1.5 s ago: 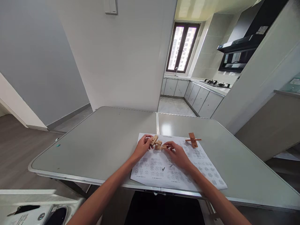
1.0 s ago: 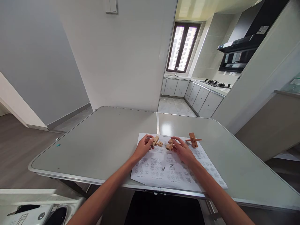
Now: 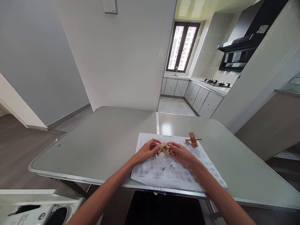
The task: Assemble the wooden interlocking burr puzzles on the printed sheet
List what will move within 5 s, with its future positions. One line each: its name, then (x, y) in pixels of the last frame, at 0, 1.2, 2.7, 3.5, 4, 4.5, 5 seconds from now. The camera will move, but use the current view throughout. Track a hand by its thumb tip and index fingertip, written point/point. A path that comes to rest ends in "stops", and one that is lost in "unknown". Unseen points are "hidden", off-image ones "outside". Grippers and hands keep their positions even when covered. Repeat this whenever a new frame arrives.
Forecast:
small wooden burr puzzle: (163, 148) (164, 151) (163, 151) (163, 150) (178, 136) (182, 138) (183, 138)
left hand: (162, 146)/(162, 146) (162, 147)/(164, 147) (166, 161)/(166, 146) (163, 159)/(165, 142) (161, 154)/(163, 142) (160, 152)/(163, 145) (155, 153)/(156, 158)
right hand: (171, 145)/(168, 145) (169, 147)/(166, 149) (168, 151)/(164, 147) (168, 147)/(167, 152) (179, 138)/(181, 140) (181, 138)/(183, 139) (177, 139)/(177, 142)

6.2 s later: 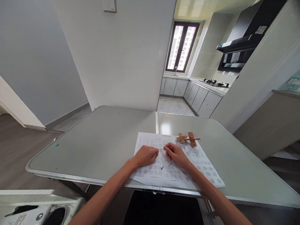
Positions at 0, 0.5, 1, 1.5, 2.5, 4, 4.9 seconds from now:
right hand: (164, 147)/(166, 152) (164, 147)/(166, 152) (164, 147)/(166, 152) (164, 147)/(166, 152) (164, 147)/(166, 152) (163, 146)/(164, 151) (175, 136)/(172, 144)

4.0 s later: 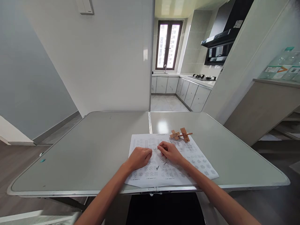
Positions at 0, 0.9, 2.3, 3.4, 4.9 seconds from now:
flat notched wooden slat: (185, 134) (185, 134) (183, 134) (162, 137) (151, 149)
flat notched wooden slat: hidden hidden hidden (162, 139) (146, 147)
flat slotted wooden slat: hidden hidden hidden (159, 144) (153, 150)
left hand: (148, 154)/(148, 159) (146, 153)/(147, 159) (142, 153)/(144, 158) (142, 152)/(144, 156) (152, 160)/(150, 141)
right hand: (158, 147)/(160, 151) (169, 134)/(167, 143) (183, 131)/(180, 136) (160, 143)/(156, 149) (155, 152)/(159, 158)

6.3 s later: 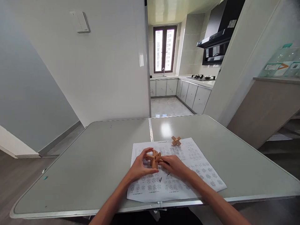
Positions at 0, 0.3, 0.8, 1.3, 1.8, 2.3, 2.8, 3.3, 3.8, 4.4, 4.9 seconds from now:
flat notched wooden slat: (155, 159) (154, 160) (155, 160) (155, 160) (155, 160) (155, 161) (151, 149) (137, 148) (139, 150) (139, 147) (139, 147)
flat notched wooden slat: (150, 157) (149, 158) (150, 157) (150, 157) (150, 157) (150, 157) (156, 161) (153, 153) (156, 149) (157, 149) (157, 151)
flat slotted wooden slat: (158, 157) (158, 157) (158, 156) (159, 157) (158, 156) (159, 157) (153, 161) (156, 154) (158, 149) (158, 151) (160, 152)
left hand: (158, 172)/(154, 150) (158, 172)/(154, 150) (158, 171)/(154, 150) (158, 172)/(155, 151) (158, 172)/(156, 152) (158, 172)/(156, 150) (153, 158)/(148, 139) (141, 155)/(137, 142) (141, 154)/(140, 144) (151, 145)/(153, 153) (151, 146)/(153, 155)
right hand: (159, 162)/(162, 167) (159, 162)/(161, 167) (159, 161)/(162, 167) (159, 162)/(159, 166) (159, 162)/(162, 167) (159, 164)/(161, 168) (158, 164)/(163, 169) (160, 158)/(165, 164) (161, 154)/(164, 162) (163, 154)/(158, 152) (165, 154)/(161, 147)

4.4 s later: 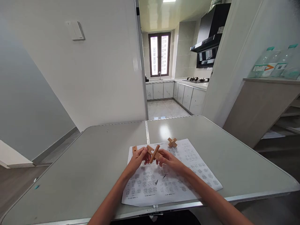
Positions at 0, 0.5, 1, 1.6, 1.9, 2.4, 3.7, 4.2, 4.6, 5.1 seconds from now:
flat notched wooden slat: (153, 153) (153, 154) (154, 152) (155, 152) (155, 152) (155, 151) (151, 152) (148, 159) (147, 159) (149, 162)
flat slotted wooden slat: (155, 154) (156, 155) (161, 155) (162, 155) (162, 154) (161, 154) (165, 157) (161, 158) stops
left hand: (148, 148)/(149, 157) (148, 150)/(150, 158) (149, 150)/(151, 158) (150, 150)/(152, 157) (149, 150)/(152, 157) (149, 150)/(152, 157) (144, 147)/(146, 156) (144, 150)/(145, 156) (143, 151)/(141, 155) (145, 154)/(143, 154)
right hand: (159, 157)/(155, 155) (161, 157)/(157, 149) (163, 154)/(160, 149) (163, 154)/(162, 150) (164, 152)/(162, 149) (163, 154)/(161, 150) (165, 155)/(158, 148) (160, 154)/(159, 149) (159, 157)/(157, 150) (159, 158)/(157, 154)

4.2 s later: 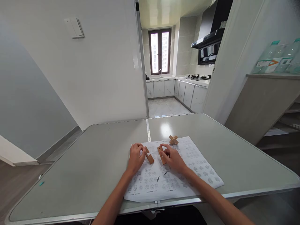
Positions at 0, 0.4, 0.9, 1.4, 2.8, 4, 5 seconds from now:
small wooden burr puzzle: (173, 140) (173, 140) (173, 140) (173, 140) (171, 141) (170, 142) (156, 152)
flat notched wooden slat: (149, 156) (148, 156) (150, 159) (149, 159) (134, 151) stops
flat slotted wooden slat: (162, 155) (161, 155) (161, 155) (157, 161) (140, 150) (139, 148) (139, 148)
left hand: (145, 147)/(146, 153) (144, 149)/(143, 153) (146, 151)/(144, 151) (148, 154)/(148, 148) (147, 153)/(145, 147) (158, 166)/(159, 155) (156, 163)/(152, 147)
right hand: (161, 151)/(160, 147) (160, 154)/(158, 148) (160, 155)/(158, 151) (158, 162)/(153, 156) (169, 145)/(170, 138) (169, 146)/(169, 140) (160, 152)/(160, 153)

